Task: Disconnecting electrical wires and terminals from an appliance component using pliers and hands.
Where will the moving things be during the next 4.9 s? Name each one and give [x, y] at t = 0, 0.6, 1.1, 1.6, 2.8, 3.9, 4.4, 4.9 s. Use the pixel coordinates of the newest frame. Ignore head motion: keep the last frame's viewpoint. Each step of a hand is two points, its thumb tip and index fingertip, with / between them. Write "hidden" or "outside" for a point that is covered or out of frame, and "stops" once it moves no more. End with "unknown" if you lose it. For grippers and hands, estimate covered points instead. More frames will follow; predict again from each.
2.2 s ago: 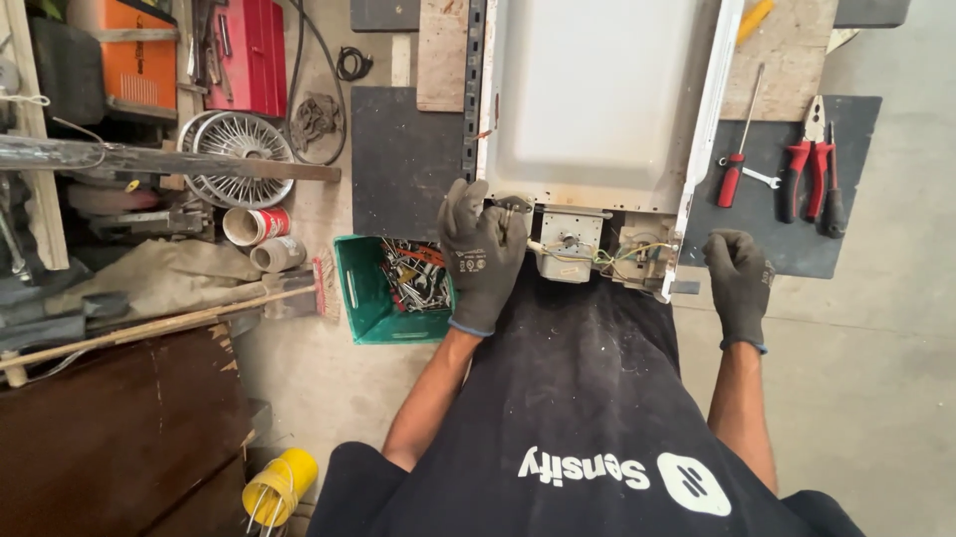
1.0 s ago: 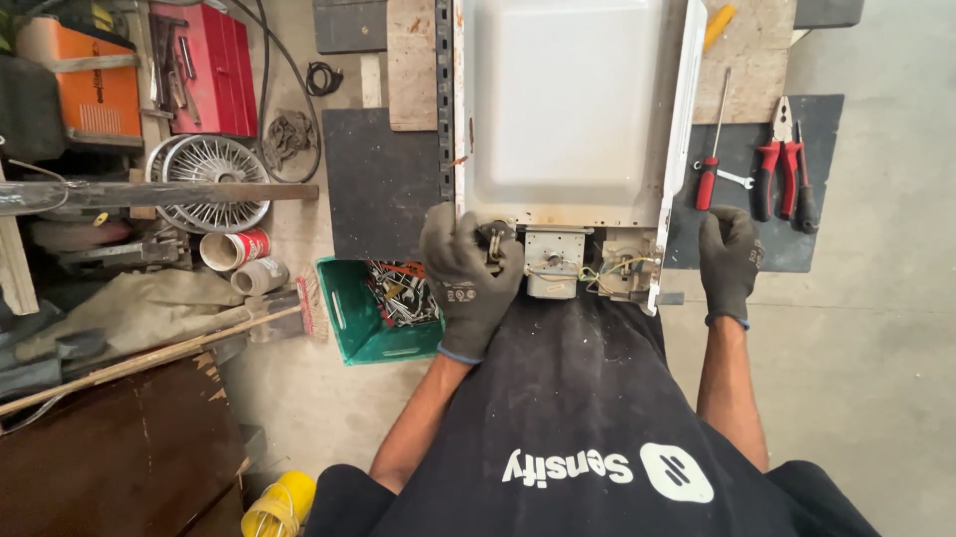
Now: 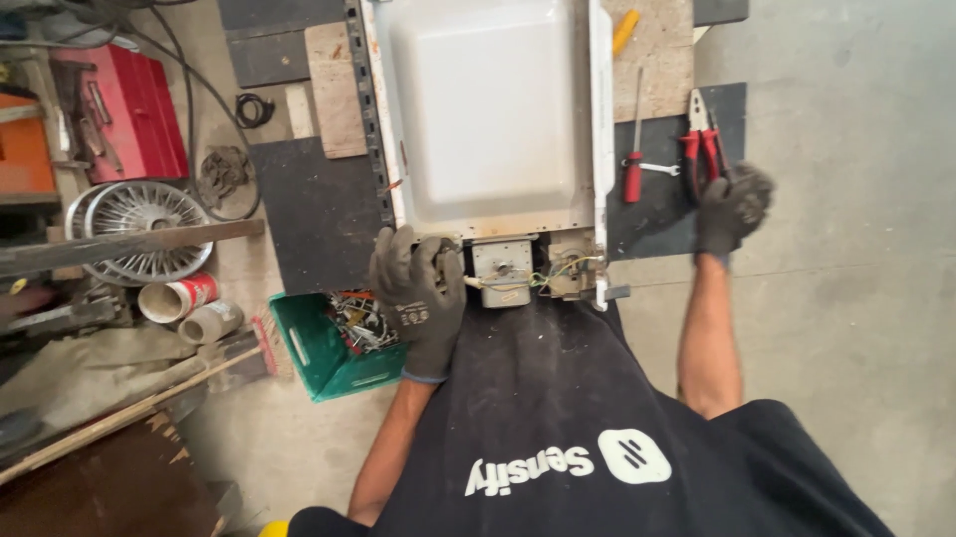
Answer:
black-handled screwdriver with red shaft: [726, 170] [750, 196] [734, 168] [430, 268] [398, 253] hidden hidden hidden
left hand: [450, 251]/[438, 247] [456, 267]/[427, 252] [489, 250]/[426, 212] [482, 256]/[449, 228] [460, 241]/[453, 213] [469, 227]/[458, 204] [417, 207]/[434, 189] [482, 229]/[455, 181]
right hand: [722, 185]/[735, 175] [744, 214]/[765, 201] [648, 216]/[677, 165] [443, 251]/[444, 213] [415, 239]/[406, 205] [380, 241]/[376, 271] [420, 230]/[414, 272] [390, 228]/[422, 280]

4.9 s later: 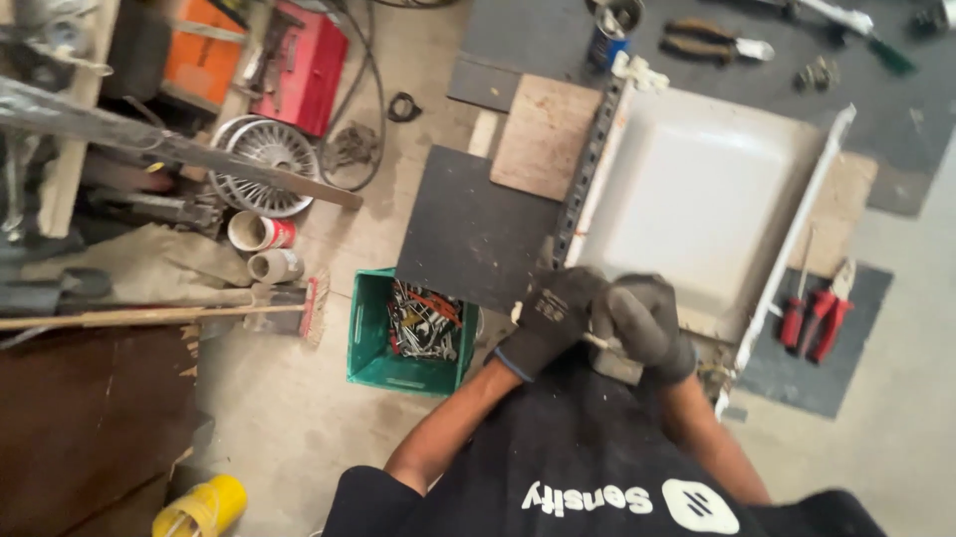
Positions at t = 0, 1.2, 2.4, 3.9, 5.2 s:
left hand: [611, 302]/[605, 251] [604, 298]/[596, 294] [625, 310]/[609, 292] [595, 297]/[596, 285] [618, 288]/[604, 273]
right hand: [613, 282]/[610, 333] [612, 306]/[622, 359] [612, 309]/[644, 357] [570, 303]/[591, 320] [568, 307]/[593, 345]

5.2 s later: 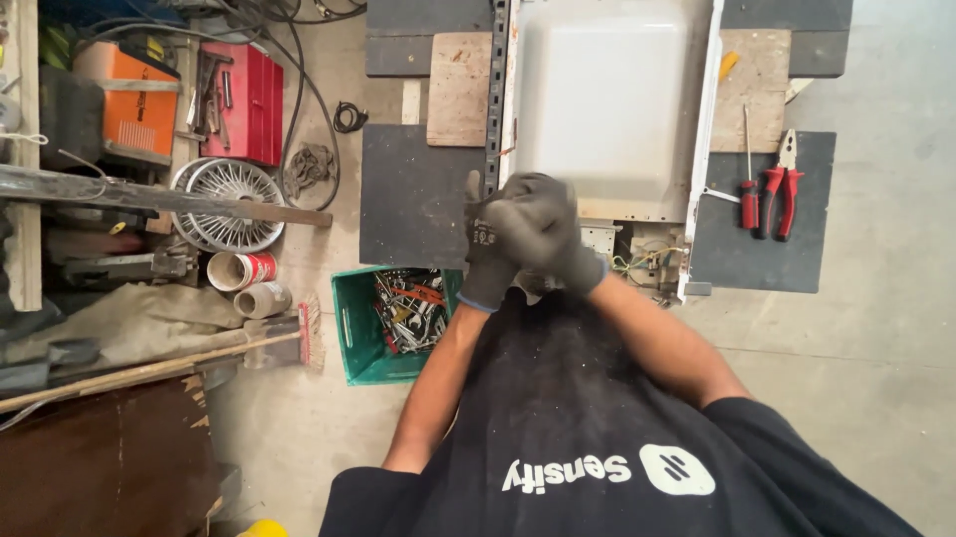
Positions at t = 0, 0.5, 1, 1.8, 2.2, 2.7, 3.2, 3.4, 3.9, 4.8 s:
black-handled screwdriver with red shaft: hidden [549, 187] [549, 186] [545, 189] [548, 190] [552, 186] [557, 182] [562, 189] [558, 181] [756, 156]
left hand: [556, 195]/[542, 188] [538, 210]/[536, 196] [569, 216]/[540, 199] [557, 206]/[546, 200] [553, 207]/[552, 193] [506, 185]/[506, 175] [546, 232]/[535, 207] [547, 231]/[535, 212] [555, 230]/[533, 213] [564, 214]/[525, 178]
right hand: [484, 198]/[523, 234] [512, 194]/[510, 163] [536, 192]/[531, 178] [534, 198]/[520, 173] [534, 201]/[520, 172] [535, 212]/[533, 184] [546, 192]/[536, 164] [544, 203]/[540, 175] [551, 190]/[543, 156] [806, 156]/[826, 133]

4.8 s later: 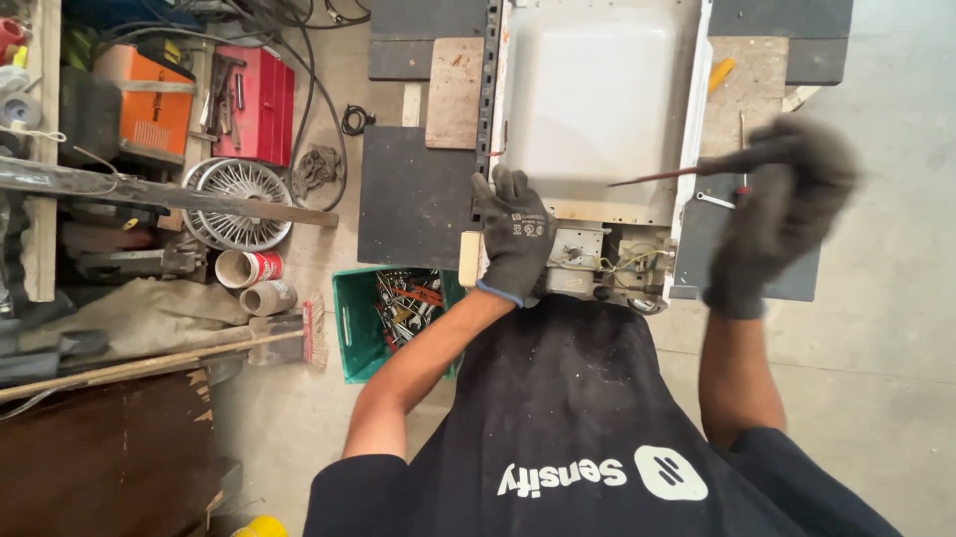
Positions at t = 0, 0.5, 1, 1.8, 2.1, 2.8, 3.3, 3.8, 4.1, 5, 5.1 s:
black-handled screwdriver with red shaft: [724, 163] [936, 250] [900, 295] [748, 223] [679, 215] hidden hidden hidden hidden hidden hidden
small square metal cover: hidden hidden hidden [555, 239] [555, 239] [535, 235] [527, 244] [576, 241] [587, 217] [557, 266] [554, 269]
small light bulb in black wired socket: hidden hidden hidden hidden hidden hidden [526, 282] [533, 294] [541, 267] hidden hidden
left hand: [554, 218]/[517, 182] [556, 163]/[542, 172] outside [557, 135]/[542, 152] [553, 253]/[527, 241] [526, 274]/[532, 269] [531, 301]/[518, 303] [522, 300]/[515, 304] [541, 304]/[536, 287] [553, 306]/[556, 286] [542, 301]/[550, 285]
right hand: [774, 164]/[790, 141] outside [942, 308]/[955, 295] [761, 232]/[758, 228] [718, 241]/[722, 223] [747, 228]/[737, 220] [532, 283]/[536, 266] [565, 281]/[572, 265] [587, 257]/[604, 238] [576, 307]/[572, 292] [571, 309]/[568, 297]

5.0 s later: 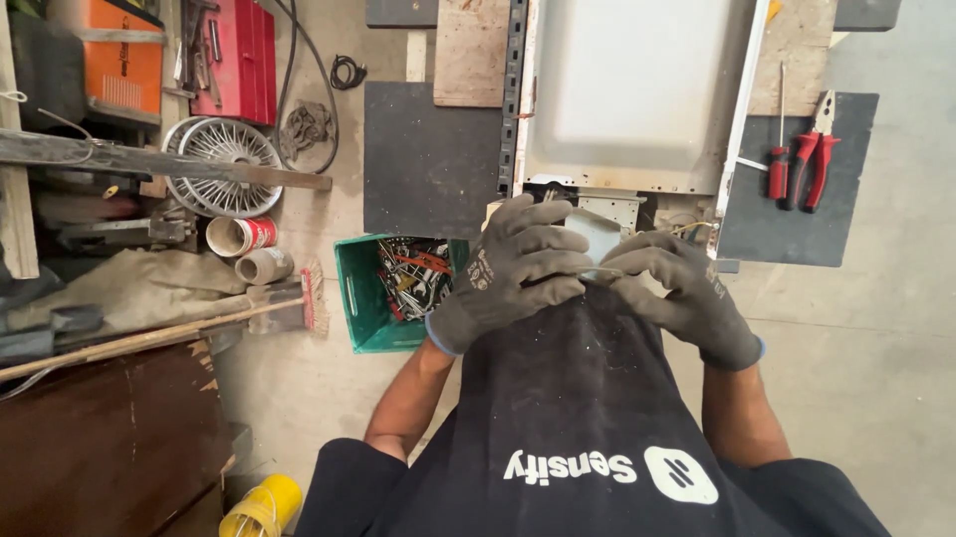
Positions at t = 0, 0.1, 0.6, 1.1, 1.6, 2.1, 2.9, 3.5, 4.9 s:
small square metal cover: [592, 240] [588, 244] [585, 243] [585, 250] [585, 240] [579, 231] [627, 211] [919, 70] hidden
left hand: [583, 282]/[587, 260] [573, 277]/[582, 260] [577, 253]/[567, 233] [564, 246]/[572, 240] [573, 249]/[558, 198] [556, 230]/[549, 195] [565, 229]/[572, 209] [635, 132]/[634, 128] [523, 234]/[534, 223]
right hand: [609, 283]/[604, 266] [602, 284]/[599, 271] [600, 255]/[602, 223] [598, 251]/[603, 229] [622, 236]/[616, 228] [607, 229]/[597, 203] [699, 200]/[662, 169] [908, 87]/[885, 79] [845, 92]/[858, 94]

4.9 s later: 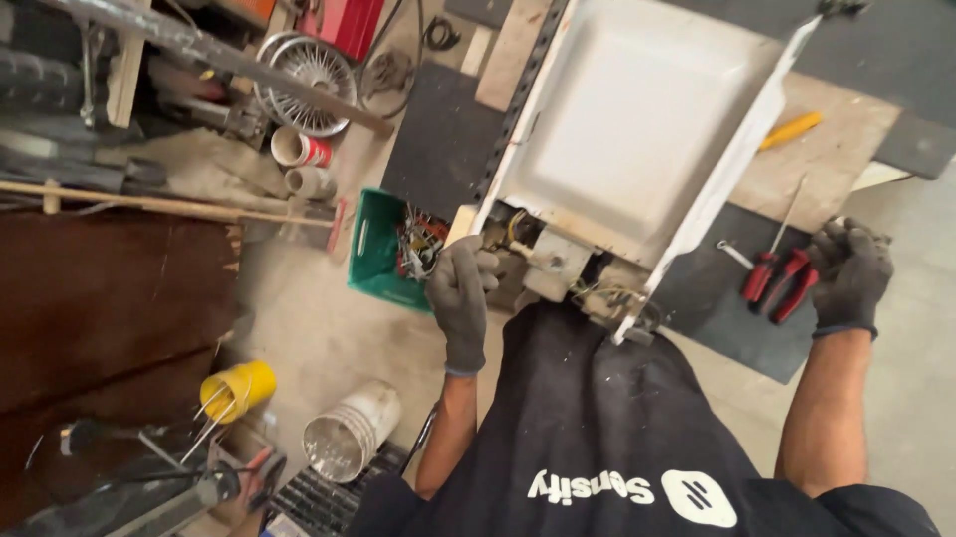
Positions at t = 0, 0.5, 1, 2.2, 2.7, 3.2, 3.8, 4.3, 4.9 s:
small light bulb in black wired socket: [491, 239] [496, 253] [500, 263] [495, 287] [480, 282] stops
left hand: [461, 248]/[483, 242] [515, 241]/[494, 271] [509, 273]/[524, 303] [492, 301]/[505, 268] [457, 279]/[483, 262] [471, 292]/[491, 271] [473, 284]/[489, 270] stops
right hand: [845, 231]/[853, 237] [766, 294]/[768, 287] [686, 366]/[688, 353] [500, 293]/[516, 276] [488, 297]/[522, 269] [481, 297]/[493, 263] [480, 293]/[491, 260] stops

